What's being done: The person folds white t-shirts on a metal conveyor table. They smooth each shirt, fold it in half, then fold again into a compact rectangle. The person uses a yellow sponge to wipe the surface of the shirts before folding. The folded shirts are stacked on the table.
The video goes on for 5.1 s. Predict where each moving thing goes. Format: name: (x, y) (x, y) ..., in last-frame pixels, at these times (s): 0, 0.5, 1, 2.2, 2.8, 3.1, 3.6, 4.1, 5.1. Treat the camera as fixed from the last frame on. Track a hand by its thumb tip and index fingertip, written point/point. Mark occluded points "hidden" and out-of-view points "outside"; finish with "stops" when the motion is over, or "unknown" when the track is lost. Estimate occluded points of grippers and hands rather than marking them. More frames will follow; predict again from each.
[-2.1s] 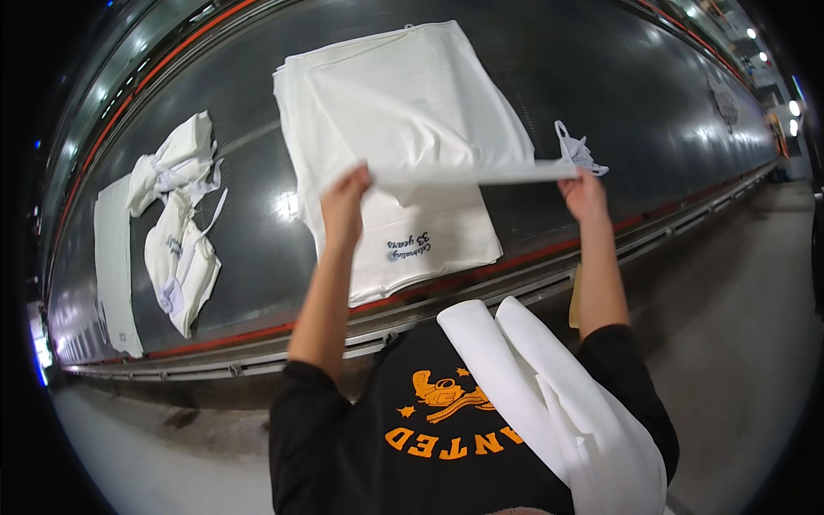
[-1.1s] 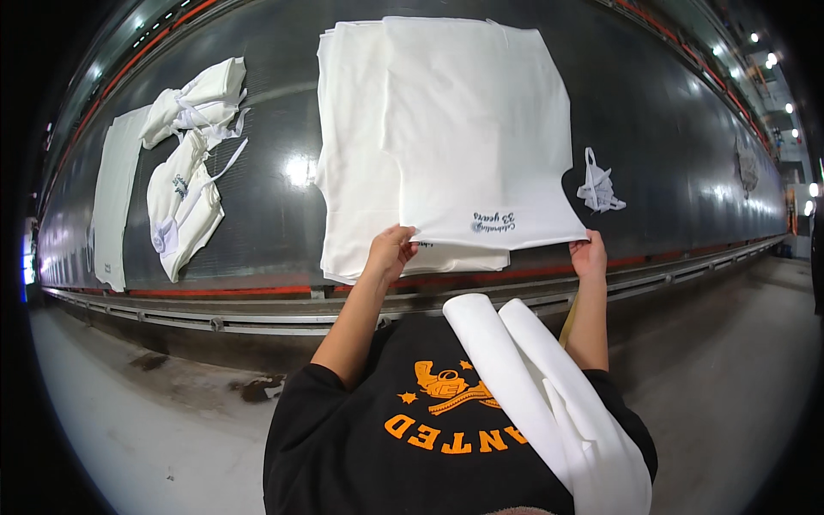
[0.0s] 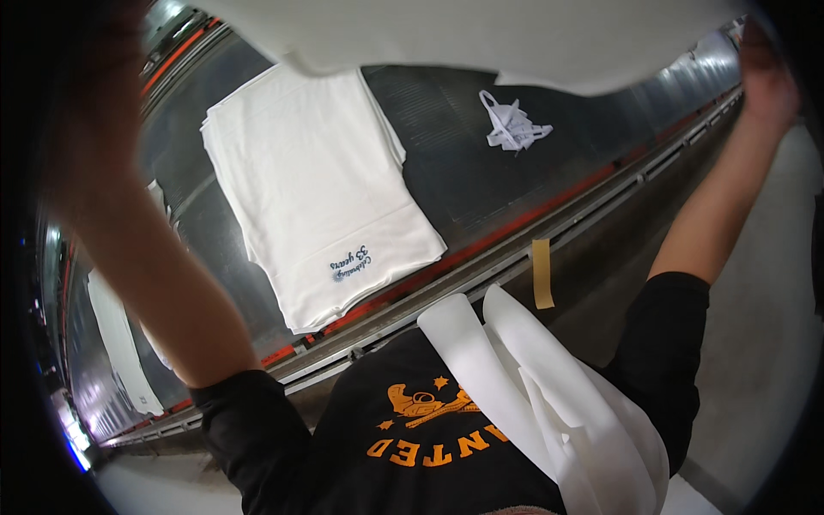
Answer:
white printed t-shirt panel: hidden (488, 110) (593, 3) (478, 64) stops
white printed t-shirt panel: (319, 180) (319, 180) (319, 180) (319, 180) (319, 180) (319, 180) (319, 180) (319, 180) (341, 191)
yellow strip of tape: (542, 273) (542, 273) (542, 273) (546, 273) (577, 239) (413, 119) (267, 129) (269, 133) (237, 119)

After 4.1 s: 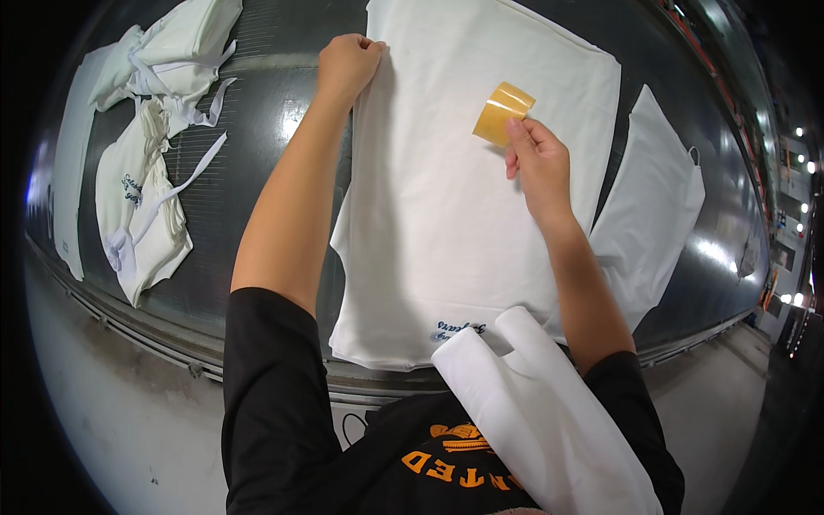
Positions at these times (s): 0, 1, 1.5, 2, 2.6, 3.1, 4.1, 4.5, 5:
white printed t-shirt panel: (470, 180) (453, 185) (448, 181) (452, 180) (452, 179) (451, 182) (451, 178) stops
yellow strip of tape: (503, 113) (461, 33) (425, 38) (445, 34) (375, 51) (391, 35) (386, 68) (420, 37) (432, 36)
left hand: (383, 47)/(372, 52) (404, 51)/(396, 53) (399, 53)/(403, 55) (397, 59)/(399, 57) stops
right hand: (512, 123)/(504, 133) (436, 43)/(446, 49) (416, 60)/(426, 67) (428, 46)/(435, 53) (412, 66)/(406, 66) (407, 55)/(416, 57) (413, 68)/(419, 64) (460, 45)/(452, 39) (461, 46)/(455, 44)

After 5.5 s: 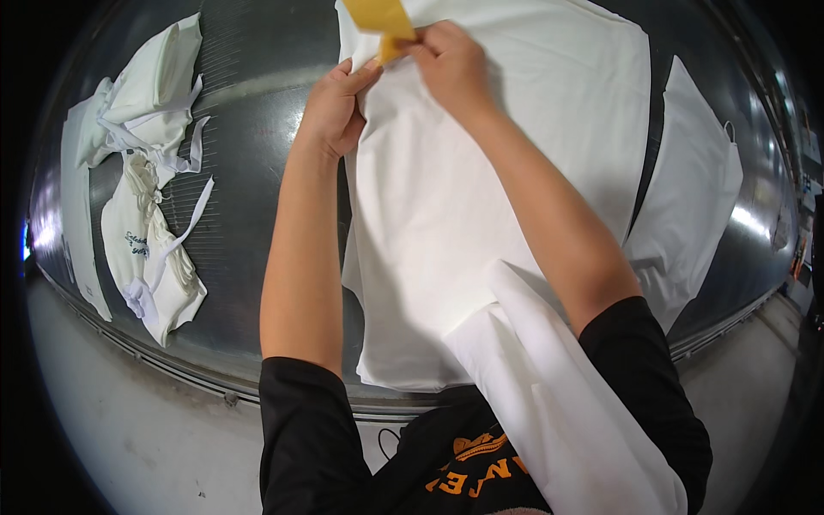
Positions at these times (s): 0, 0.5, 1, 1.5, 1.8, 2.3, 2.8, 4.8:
white printed t-shirt panel: (476, 180) (474, 179) (474, 177) (476, 177) (476, 177) (475, 176) (473, 175) (504, 235)
yellow strip of tape: (381, 19) (371, 21) (378, 20) (389, 33) (528, 8) (389, 71) (407, 24) (649, 445)
left hand: (378, 62)/(385, 57) (377, 62)/(383, 56) (374, 61)/(380, 55) (374, 60)/(382, 54) (373, 60)/(384, 56) (369, 60)/(380, 56) (372, 60)/(382, 56) (339, 391)/(345, 380)
right hand: (415, 41)/(414, 42) (395, 45)/(399, 42) (425, 23)/(421, 26) (420, 43)/(413, 37) (465, 21)/(462, 34) (433, 48)/(418, 40) (448, 25)/(438, 16) (648, 422)/(647, 402)

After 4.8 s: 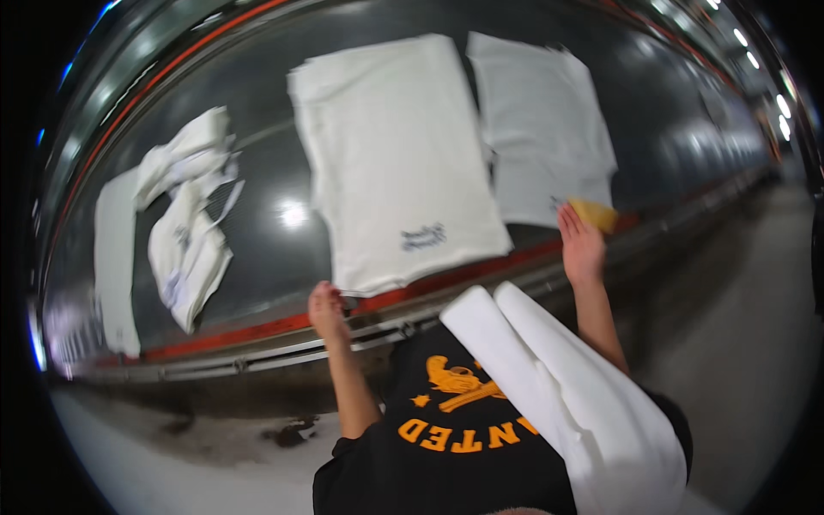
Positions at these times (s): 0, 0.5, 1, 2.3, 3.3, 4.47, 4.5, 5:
yellow strip of tape: (594, 215) (606, 279) (593, 275) stops
left hand: (319, 290)/(324, 285) (323, 284)/(328, 278) (327, 291)/(331, 287) (337, 281)/(335, 287) (339, 281)/(339, 285) (358, 266)/(358, 271) (359, 267)/(358, 271) (419, 259)/(405, 242)
right hand: (591, 218)/(575, 205) (597, 279)/(591, 284) (563, 287)/(577, 290) (505, 237)/(513, 243) (504, 235)/(509, 239) (501, 241)/(507, 243) (501, 240)/(506, 241) (471, 211)/(465, 208)

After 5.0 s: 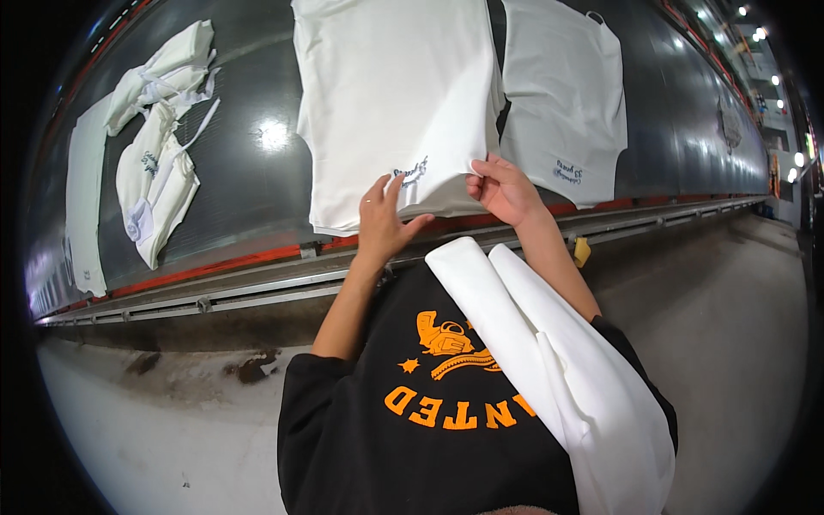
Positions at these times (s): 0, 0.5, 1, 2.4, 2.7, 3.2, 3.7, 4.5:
white printed t-shirt panel: (402, 97) (432, 86) (555, 56) (565, 100) (564, 107) (556, 105) (561, 105) (661, 45)
left hand: (410, 205)/(397, 184) (241, 152)/(233, 128) unknown
right hand: (480, 163)/(473, 158) (657, 176)/(654, 167) unknown

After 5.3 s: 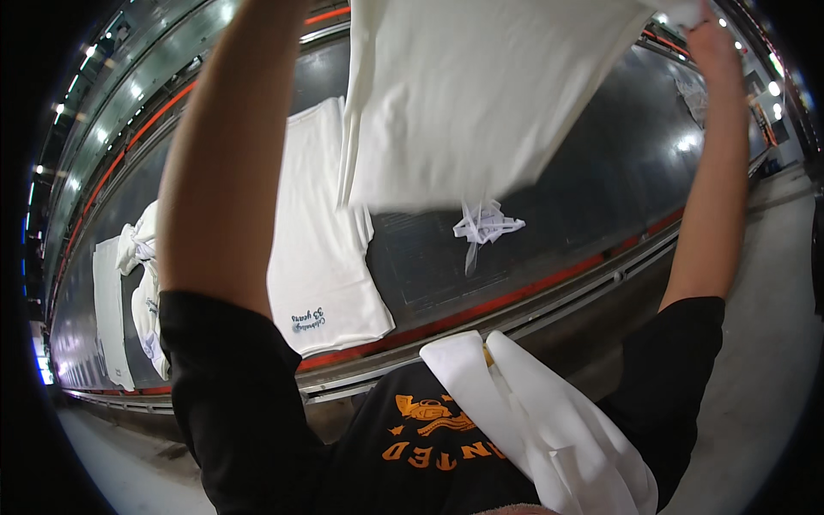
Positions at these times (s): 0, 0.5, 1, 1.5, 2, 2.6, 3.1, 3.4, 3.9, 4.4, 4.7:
white printed t-shirt panel: (463, 84) (470, 146) (463, 179) (464, 185) stops
white printed t-shirt panel: (313, 225) (313, 225) (313, 225) (313, 225) (301, 255) (293, 243) (293, 238) (293, 243) (294, 262) (282, 256) (283, 254)
left hand: outside (380, 198)/(382, 200) (384, 293)/(383, 296) (264, 347)/(269, 349) (257, 355)/(257, 354) (259, 350)/(258, 353) (260, 353)/(260, 354) (261, 353)/(261, 353) (252, 355)/(254, 357) (255, 338)/(277, 326) (241, 333)/(249, 322)
right hand: (689, 2)/outside (606, 198)/(601, 198) (547, 267)/(552, 265) (394, 317)/(399, 311) (396, 324)/(399, 326) (392, 321)/(399, 321) (384, 313)/(388, 316) (389, 316)/(396, 320) (386, 317)/(392, 317) (285, 330)/(285, 321) (354, 333)/(353, 328)

